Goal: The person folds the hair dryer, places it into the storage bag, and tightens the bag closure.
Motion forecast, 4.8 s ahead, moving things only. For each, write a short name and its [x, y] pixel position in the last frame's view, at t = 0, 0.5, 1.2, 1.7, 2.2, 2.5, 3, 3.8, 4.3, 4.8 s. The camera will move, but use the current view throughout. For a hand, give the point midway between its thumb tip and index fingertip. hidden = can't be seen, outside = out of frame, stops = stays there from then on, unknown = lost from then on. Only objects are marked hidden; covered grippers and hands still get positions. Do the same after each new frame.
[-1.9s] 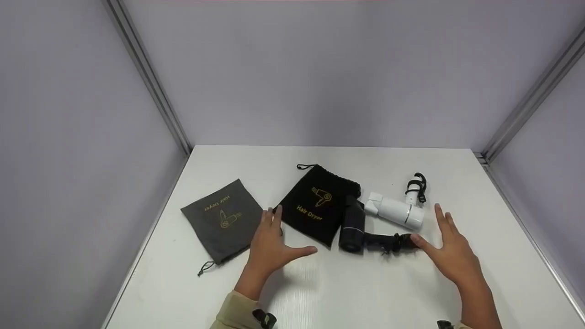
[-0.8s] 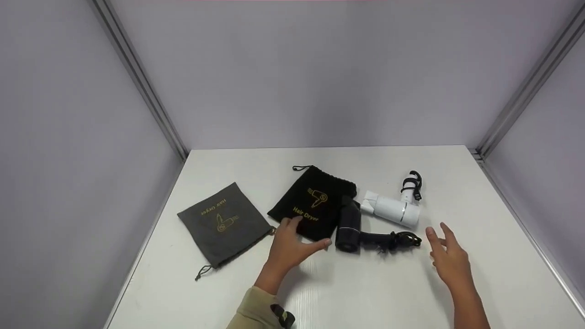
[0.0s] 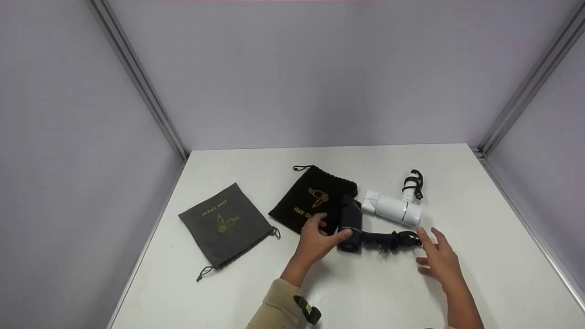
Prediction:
left hand: [336, 222] [347, 221] [346, 212] [346, 213] [346, 214] [344, 215] [341, 212] [341, 206] stops
right hand: [427, 228] [419, 231] [410, 238] [407, 239] [408, 239] [407, 236] [409, 228] [412, 219] stops

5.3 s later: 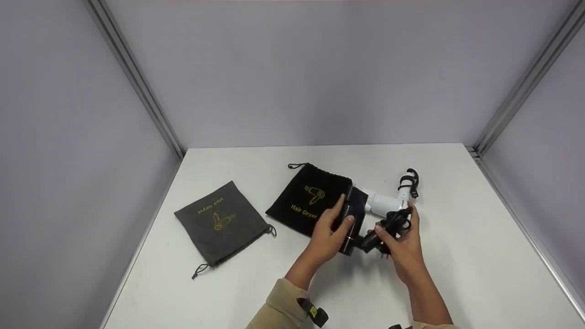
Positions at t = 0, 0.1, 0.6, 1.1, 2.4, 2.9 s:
black folding hair dryer: [357, 226] [357, 226] [360, 231] [373, 238] [379, 244] [384, 242]
left hand: [344, 205] [347, 206] [351, 210] [365, 221] [334, 216] [331, 220]
right hand: [396, 213] [394, 214] [393, 215] [387, 223] [398, 229] [404, 227]

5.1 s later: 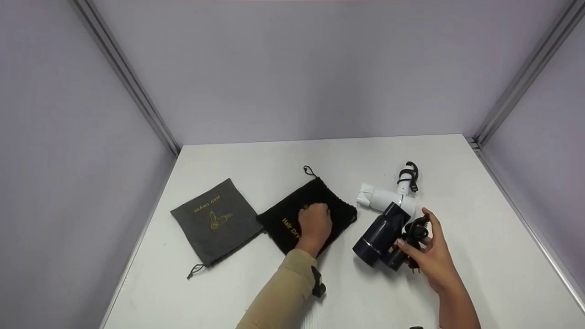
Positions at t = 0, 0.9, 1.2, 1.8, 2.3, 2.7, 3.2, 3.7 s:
black folding hair dryer: [388, 238] [407, 209] [404, 211] [394, 213] [384, 212] [383, 211] [382, 208] [380, 204]
black velvet drawstring bag: [308, 218] [312, 224] [320, 228] [322, 231] [316, 235] [316, 237] [323, 238] [324, 236]
left hand: [326, 214] [335, 212] [342, 217] [345, 220] [344, 224] [350, 228] [364, 238] [372, 243]
right hand: [409, 224] [433, 205] [428, 203] [412, 205] [405, 204] [404, 204] [400, 204] [396, 204]

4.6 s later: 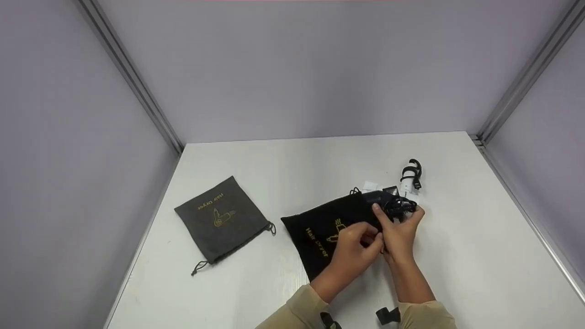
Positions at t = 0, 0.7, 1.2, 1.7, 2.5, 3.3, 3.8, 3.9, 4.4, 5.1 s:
black folding hair dryer: [383, 201] [380, 200] [371, 201] [361, 208] [351, 226] hidden hidden hidden hidden hidden
black velvet drawstring bag: [330, 233] [328, 229] [331, 240] [332, 256] [331, 247] [338, 226] [337, 225] [337, 226] [338, 224] [352, 225]
left hand: [378, 236] [371, 228] [350, 208] [345, 201] [332, 193] [331, 187] [323, 187] [322, 187] [314, 184] [313, 189]
right hand: [389, 201] [391, 200] [380, 204] [370, 207] [347, 227] [355, 228] [354, 247] [354, 247] [364, 236] [385, 218]

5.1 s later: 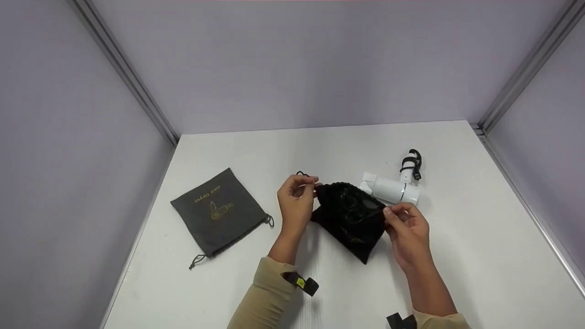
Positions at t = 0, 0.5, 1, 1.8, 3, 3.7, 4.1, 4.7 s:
left hand: [312, 181] [313, 181] [313, 183] [314, 182] [314, 182] [315, 183] [319, 181] [320, 173]
right hand: [385, 211] [388, 213] [398, 212] [385, 211] [394, 206] [393, 206] [387, 215] [403, 189]

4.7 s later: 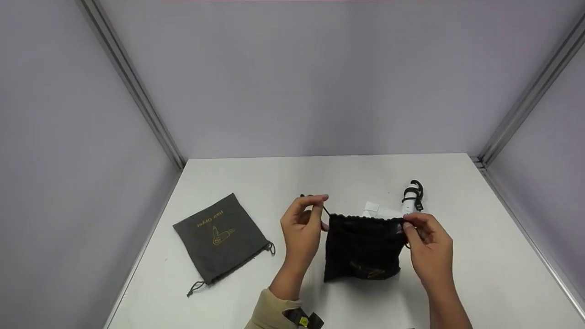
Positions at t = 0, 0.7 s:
left hand: [323, 202] [299, 197]

